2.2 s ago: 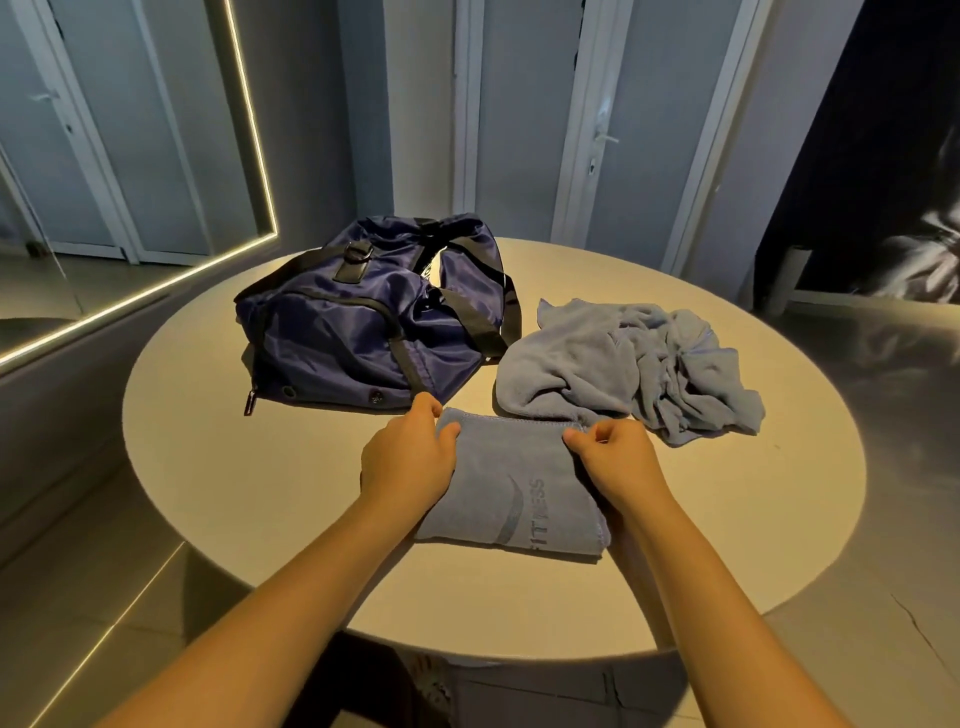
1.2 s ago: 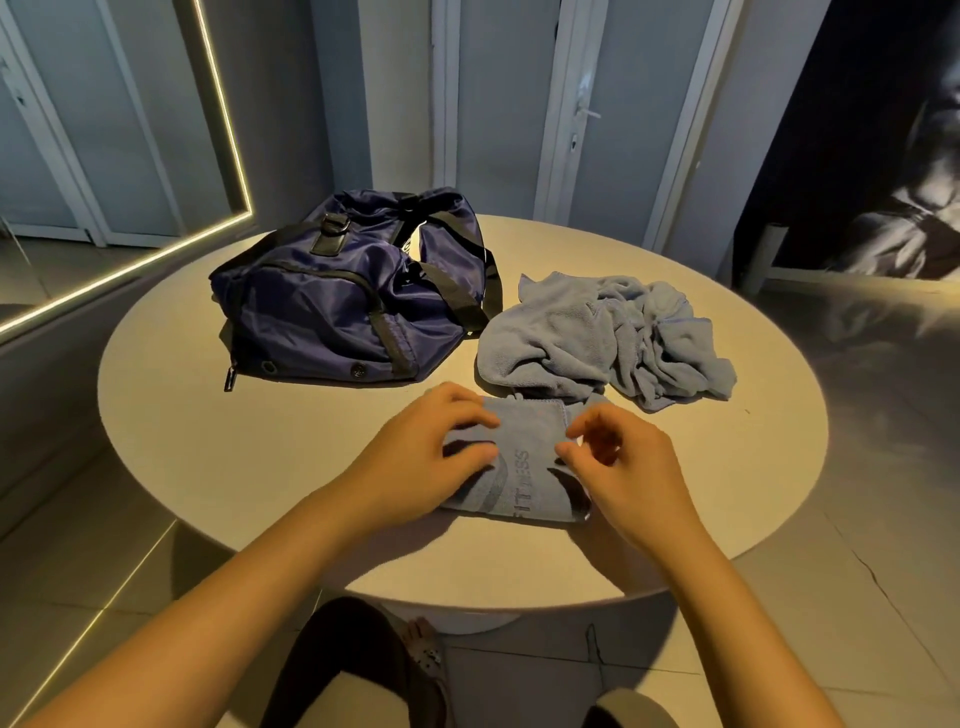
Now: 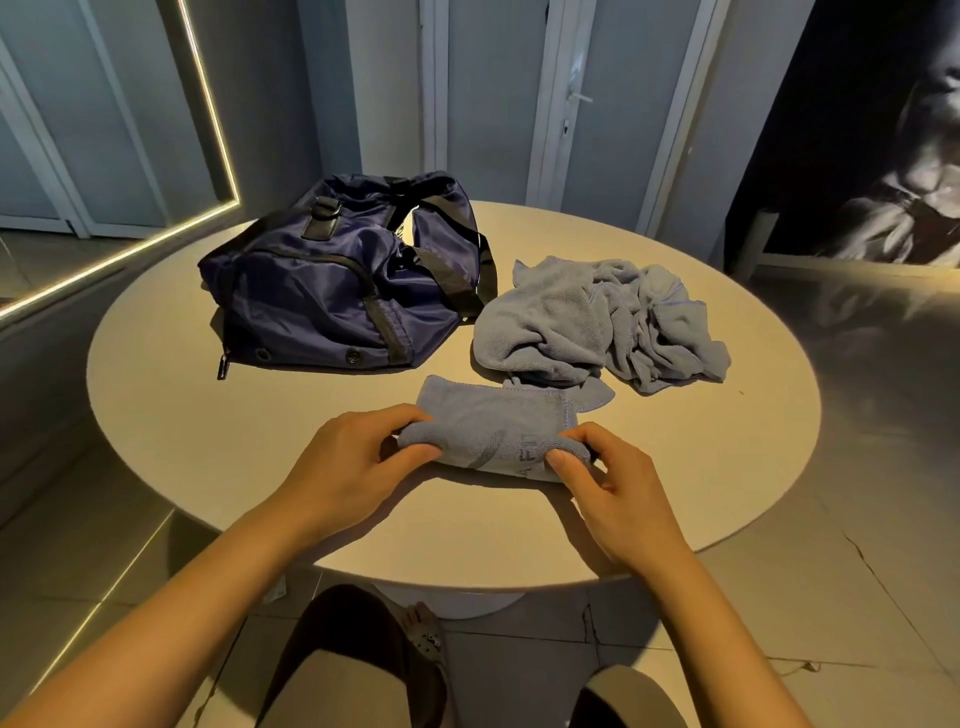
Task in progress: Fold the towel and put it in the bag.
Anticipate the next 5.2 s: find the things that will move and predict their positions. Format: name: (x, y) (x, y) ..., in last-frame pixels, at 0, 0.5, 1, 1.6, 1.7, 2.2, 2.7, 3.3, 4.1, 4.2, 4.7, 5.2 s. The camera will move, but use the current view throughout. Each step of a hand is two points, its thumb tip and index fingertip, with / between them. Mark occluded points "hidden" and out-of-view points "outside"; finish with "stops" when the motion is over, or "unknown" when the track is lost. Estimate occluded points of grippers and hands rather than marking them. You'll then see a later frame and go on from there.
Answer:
gray-blue fitness towel: (494, 435) (494, 416) (493, 407) (490, 427) (489, 425) (462, 423) (453, 362) (433, 277) (430, 334) (428, 333) (333, 275) (308, 293)
navy duffel bag: (346, 275) (346, 275) (346, 275) (346, 275) (346, 275) (346, 275) (346, 275) (328, 277) (339, 348) (344, 352) (322, 354) (312, 338)
left hand: (437, 445)/(440, 435) (437, 385)/(419, 409) (434, 360)/(416, 362) (473, 388)/(423, 411) (473, 384)/(432, 403) (439, 346)/(439, 365) (424, 244)/(417, 264) (381, 395)/(372, 329) (318, 262)/(286, 259) (320, 292)/(283, 286) (208, 211)/(207, 254) (183, 189)/(187, 226)
right hand: (551, 454)/(549, 459) (551, 398)/(569, 423) (543, 369)/(560, 398) (545, 388)/(548, 398) (543, 387)/(547, 398) (499, 369)/(510, 361) (452, 335)/(442, 333) (433, 250)/(439, 230) (420, 327)/(465, 312) (414, 323)/(460, 306) (337, 258)/(346, 262) (275, 288)/(274, 284)

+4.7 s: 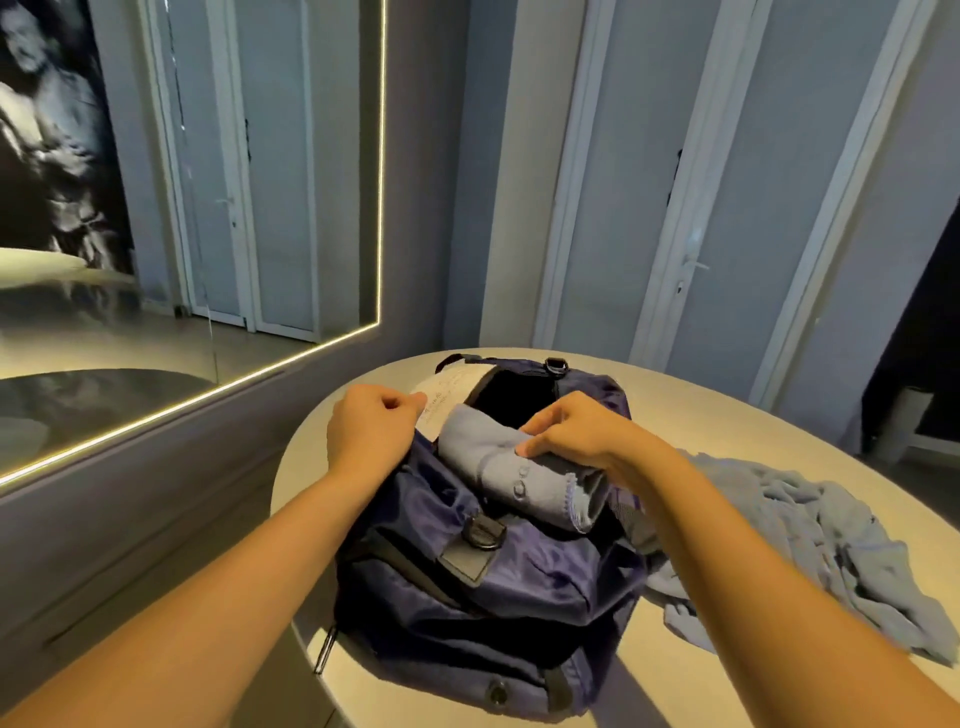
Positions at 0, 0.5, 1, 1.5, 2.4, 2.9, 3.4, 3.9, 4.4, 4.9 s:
gray-blue fitness towel: (519, 473) (484, 478) (471, 452) (481, 478) (519, 461) (519, 461) (519, 461) (519, 461) (519, 461) hidden
navy duffel bag: (483, 537) (480, 523) (485, 511) (489, 513) (502, 528) (502, 484) (502, 470) (521, 482) stops
gray-blue fitness towel: (727, 525) (727, 525) (727, 525) (727, 525) (727, 525) (727, 525) (708, 535) (726, 646) (712, 727) outside
left hand: (420, 395)/(407, 429) (408, 378)/(399, 404) (423, 360)/(413, 395) (444, 407)/(436, 437) (507, 493)/(471, 443) (510, 466)/(472, 425) (533, 497)/(481, 432) (629, 490)/(621, 448) (678, 613)/(650, 602) (770, 576)/(788, 578)
right hand: (520, 451)/(524, 453) (454, 465)/(448, 456) (468, 472)/(466, 476) (480, 480)/(489, 484) (577, 501)/(564, 497) (546, 513)/(559, 478) (665, 558)/(681, 546) (731, 675)/(743, 713) (768, 681)/(770, 687) (851, 624)/(851, 603)

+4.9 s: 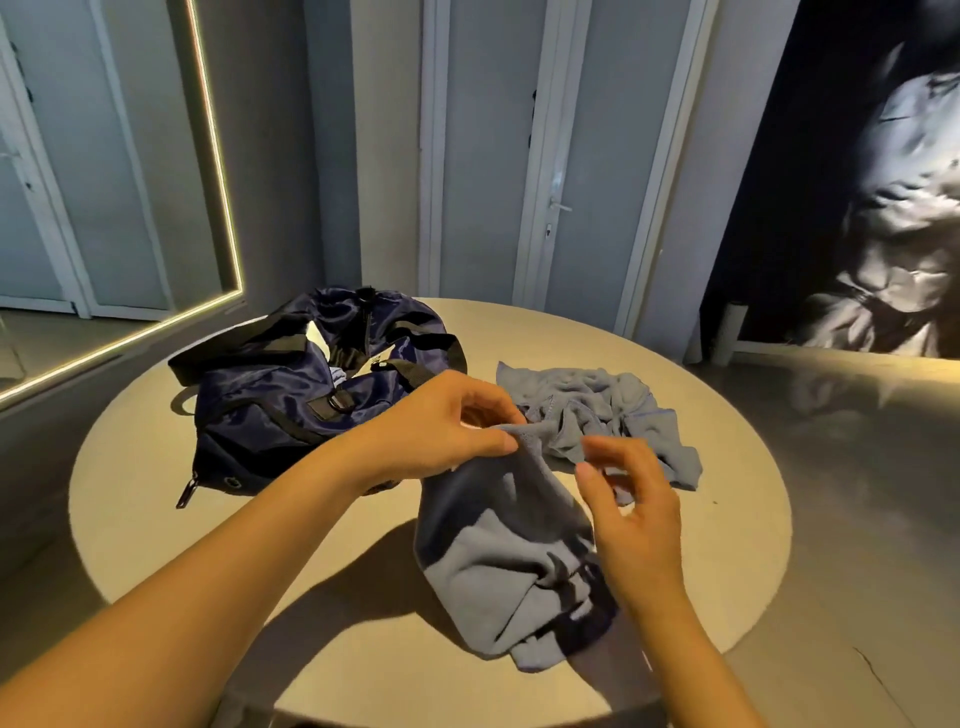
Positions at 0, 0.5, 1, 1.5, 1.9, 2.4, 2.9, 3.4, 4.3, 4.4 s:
gray-blue fitness towel: (507, 552) (504, 533) (476, 478) (450, 496) (466, 555) (429, 513) (514, 496) (483, 565) (547, 455) (585, 412)
left hand: (517, 438)/(530, 437) (504, 382)/(478, 394) (356, 260)/(376, 272) (373, 354)/(360, 357) (495, 348)/(492, 359) (317, 283)/(328, 288) (473, 296)/(490, 291) (485, 361)/(496, 362) (410, 273)/(418, 265) (419, 233)/(429, 214)
right hand: (580, 463)/(577, 446) (565, 345)/(555, 353) (559, 372)/(569, 382) (568, 316)/(552, 322) (497, 352)/(488, 371) (546, 472)/(564, 486) (478, 279)/(482, 297) (495, 336)/(492, 348) (633, 381)/(652, 419) (631, 326)/(631, 364)

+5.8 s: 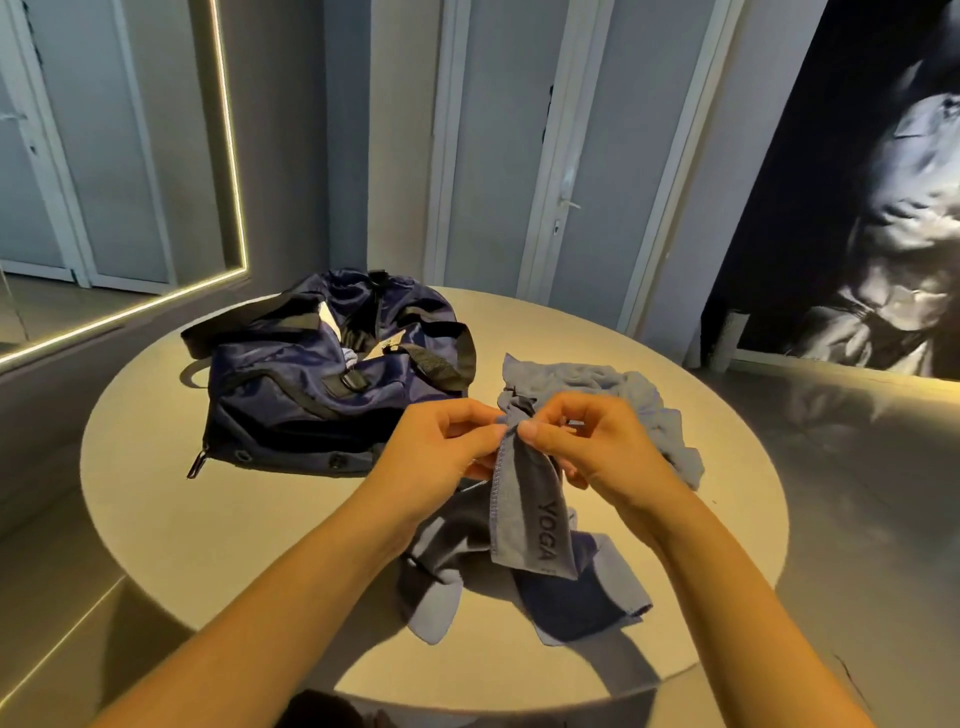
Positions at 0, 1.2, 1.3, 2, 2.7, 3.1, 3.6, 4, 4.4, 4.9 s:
gray-blue fitness towel: (522, 533) (547, 508) (545, 507) (574, 524) (565, 539) (556, 539) (557, 477) (560, 443) (584, 506) (583, 329)
left hand: (500, 424)/(512, 425) (488, 517)/(489, 522) (474, 529)/(475, 532) (591, 571)/(565, 587) (516, 602)/(516, 607) (445, 593)/(446, 598) (389, 409)/(391, 414) (317, 231)/(338, 216) (337, 262)/(351, 252) (400, 213)/(413, 198)
right hand: (523, 422)/(530, 442) (613, 376)/(594, 385) (625, 393)/(607, 396) (672, 487)/(659, 482) (675, 491)/(675, 489) (673, 499)/(675, 490) (751, 383)/(739, 382) (864, 234)/(817, 226) (863, 267)/(845, 259) (827, 306)/(813, 293)

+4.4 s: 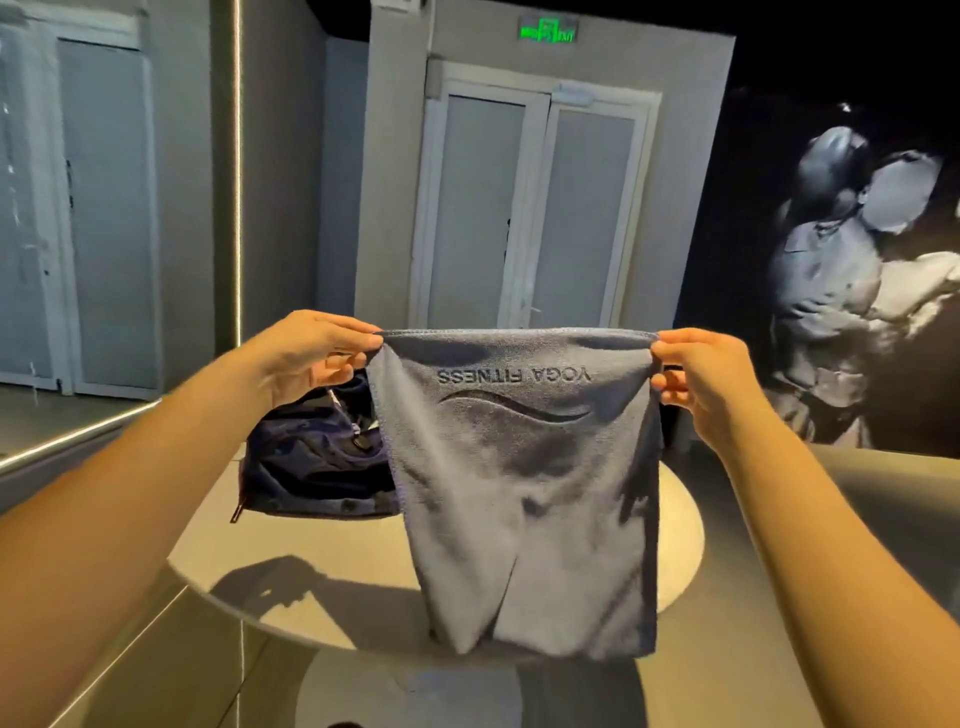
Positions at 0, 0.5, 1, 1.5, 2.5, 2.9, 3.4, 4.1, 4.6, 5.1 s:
gray-blue fitness towel: (525, 488) (520, 386) (490, 573) (495, 596) (501, 600) (483, 612) (480, 616) (482, 606) (486, 608) (478, 607)
left hand: (377, 349)/(384, 344) (410, 322)/(417, 314) (367, 620)/(374, 616) (423, 609)/(410, 608) (500, 616)/(480, 549) (474, 502)/(467, 499) (457, 500)/(467, 510) (438, 475)/(447, 477) (419, 472)/(419, 466) (417, 478)/(415, 472)
right hand: (657, 343)/(650, 339) (658, 367)/(648, 359) (617, 618)/(609, 638) (611, 619)/(606, 630) (572, 488)/(574, 498) (541, 512)/(543, 524) (520, 533)/(522, 522) (519, 534)/(523, 518) stops

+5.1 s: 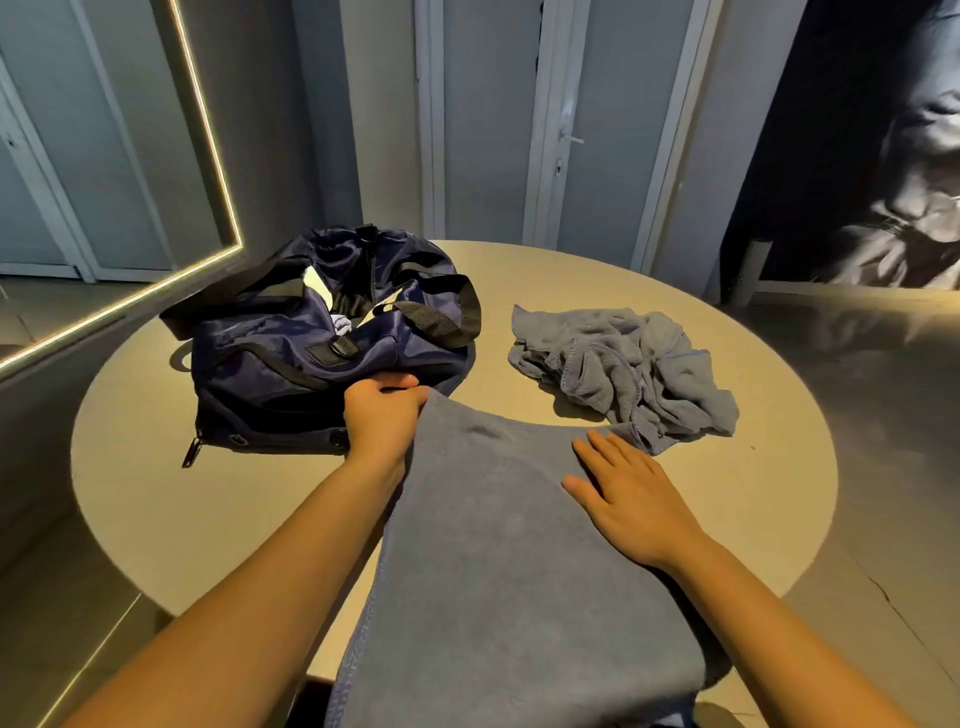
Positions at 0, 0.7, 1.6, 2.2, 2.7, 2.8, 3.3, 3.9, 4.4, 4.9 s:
gray-blue fitness towel: (518, 563) (534, 579) (542, 581) (550, 567) (552, 559) (553, 559) (549, 560) (548, 541) (543, 518) (542, 471)
left hand: (425, 392)/(421, 384) (520, 500)/(492, 434) (487, 442)/(485, 434) (459, 412)/(457, 406) (426, 400)/(430, 398) (420, 402)/(421, 401) (423, 411)/(415, 406) (418, 363)/(405, 372) (411, 326)/(416, 345) (403, 334)/(412, 336)
right hand: (569, 475)/(575, 432) (586, 469)/(612, 431) (593, 484)/(599, 440) (645, 431)/(650, 432) (661, 418)/(663, 424) (673, 411)/(669, 414) (659, 409)/(663, 391) (688, 376)/(668, 358) (670, 357)/(660, 352) (694, 346)/(671, 337)

